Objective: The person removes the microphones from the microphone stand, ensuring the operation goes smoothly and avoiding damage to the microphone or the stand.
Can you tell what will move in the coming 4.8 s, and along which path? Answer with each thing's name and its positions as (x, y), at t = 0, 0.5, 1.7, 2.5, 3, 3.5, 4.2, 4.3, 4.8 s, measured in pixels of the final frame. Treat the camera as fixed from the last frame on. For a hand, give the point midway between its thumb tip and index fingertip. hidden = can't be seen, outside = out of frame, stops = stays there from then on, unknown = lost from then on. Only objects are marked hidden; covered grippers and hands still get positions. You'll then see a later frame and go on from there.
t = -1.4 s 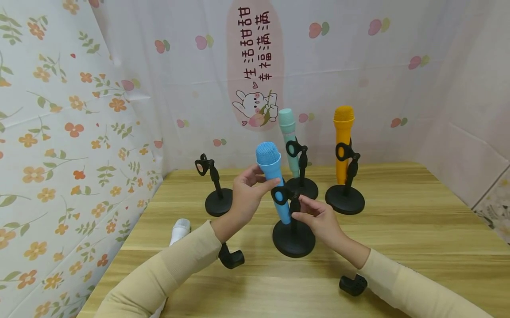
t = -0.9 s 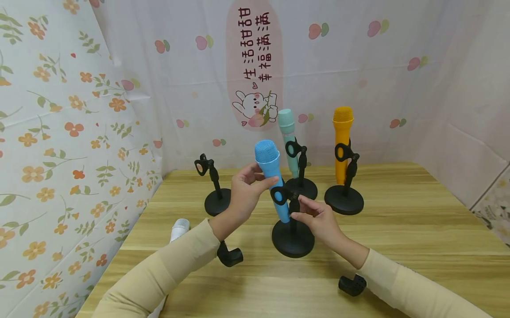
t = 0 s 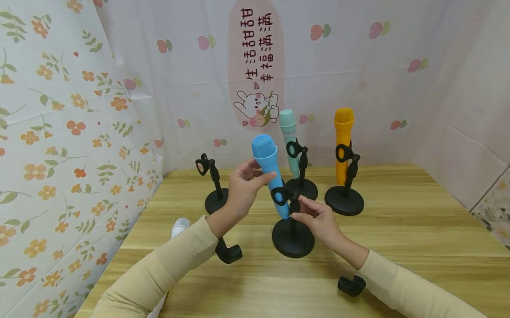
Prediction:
blue microphone: (273, 178) (270, 176) (268, 173) (264, 170) (261, 169) (258, 170) (245, 168) (245, 170) (245, 181)
left hand: (274, 166) (270, 163) (266, 160) (260, 156) (256, 155) (252, 156) (238, 153) (239, 154) (240, 163)

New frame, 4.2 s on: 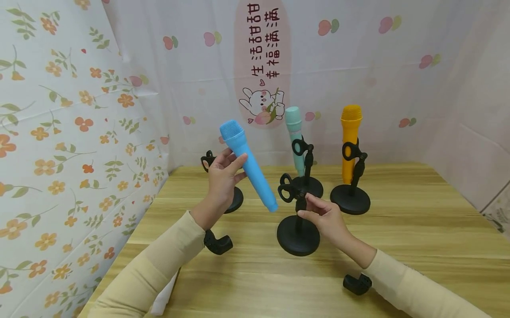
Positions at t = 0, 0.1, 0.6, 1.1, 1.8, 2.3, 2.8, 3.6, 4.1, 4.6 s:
blue microphone: (250, 166) (250, 168) (251, 179) (251, 189) (249, 205) (244, 215) (240, 224) (229, 238) (224, 246) (222, 252)
black microphone stand: (300, 216) (300, 216) (300, 216) (300, 216) (299, 213) (296, 206) (290, 197) (277, 185) (273, 179) (270, 174)
left hand: (244, 150) (244, 151) (246, 160) (248, 169) (248, 181) (246, 191) (242, 200) (233, 212) (231, 221) (230, 227)
right hand: (306, 204) (306, 204) (306, 205) (305, 204) (305, 200) (303, 193) (296, 183) (281, 170) (275, 165) (272, 160)

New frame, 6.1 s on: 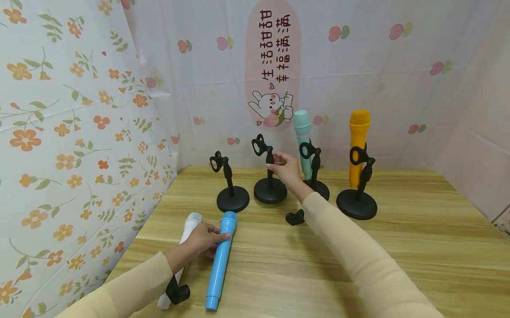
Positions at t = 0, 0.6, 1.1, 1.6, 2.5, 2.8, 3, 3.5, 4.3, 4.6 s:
left hand: (228, 236) (227, 236) (227, 236) (226, 236) (225, 236) (225, 237) (225, 237) (224, 236) (225, 225) (226, 217)
right hand: (271, 159) (270, 160) (268, 161) (266, 162) (265, 162) (265, 163) (265, 163) (266, 163) (276, 167) (282, 170)

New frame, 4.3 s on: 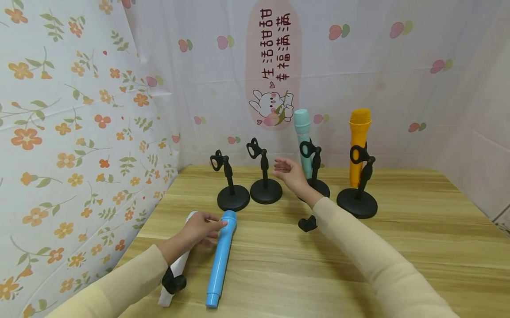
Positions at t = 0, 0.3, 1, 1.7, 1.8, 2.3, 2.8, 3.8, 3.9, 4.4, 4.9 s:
left hand: (225, 223) (227, 216) (242, 199) (269, 183) (272, 180) (288, 164) (294, 149) (302, 133) stops
right hand: (276, 166) (282, 169) (300, 174) (318, 171) (320, 170) (323, 167) (322, 163) (319, 159) stops

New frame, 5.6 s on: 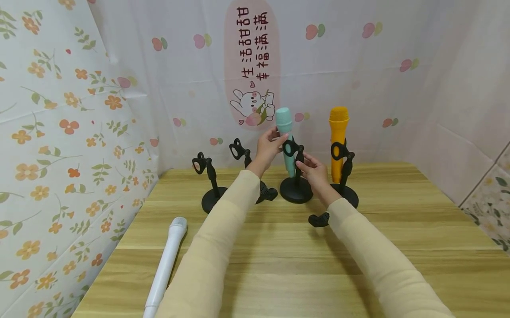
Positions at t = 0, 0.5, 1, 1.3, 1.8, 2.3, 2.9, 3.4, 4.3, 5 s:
mint green microphone: (288, 142) (287, 143) (286, 143) (288, 146) (289, 153) (291, 161) (292, 171) (293, 176) (293, 181) (291, 182)
black microphone stand: (298, 172) (298, 174) (299, 175) (300, 180) (302, 188) (303, 196) (304, 207) (305, 212) (304, 217) (304, 217)
left hand: (288, 129) (286, 130) (286, 130) (288, 133) (290, 140) (292, 148) (292, 158) (293, 164) (293, 171) (291, 171)
right hand: (302, 156) (301, 158) (302, 159) (304, 163) (307, 170) (309, 179) (309, 191) (310, 198) (310, 203) (309, 203)

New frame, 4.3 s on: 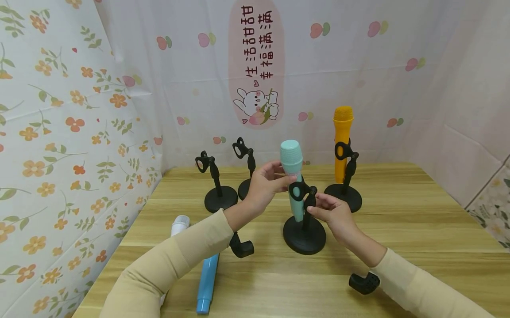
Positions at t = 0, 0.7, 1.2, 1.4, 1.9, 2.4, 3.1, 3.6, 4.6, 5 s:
mint green microphone: (296, 181) (294, 182) (293, 182) (293, 182) (293, 181) (294, 182) (293, 179) (290, 177) (287, 173) (287, 172)
left hand: (296, 170) (294, 171) (295, 171) (295, 171) (296, 172) (297, 172) (295, 169) (293, 166) (288, 162) (287, 162)

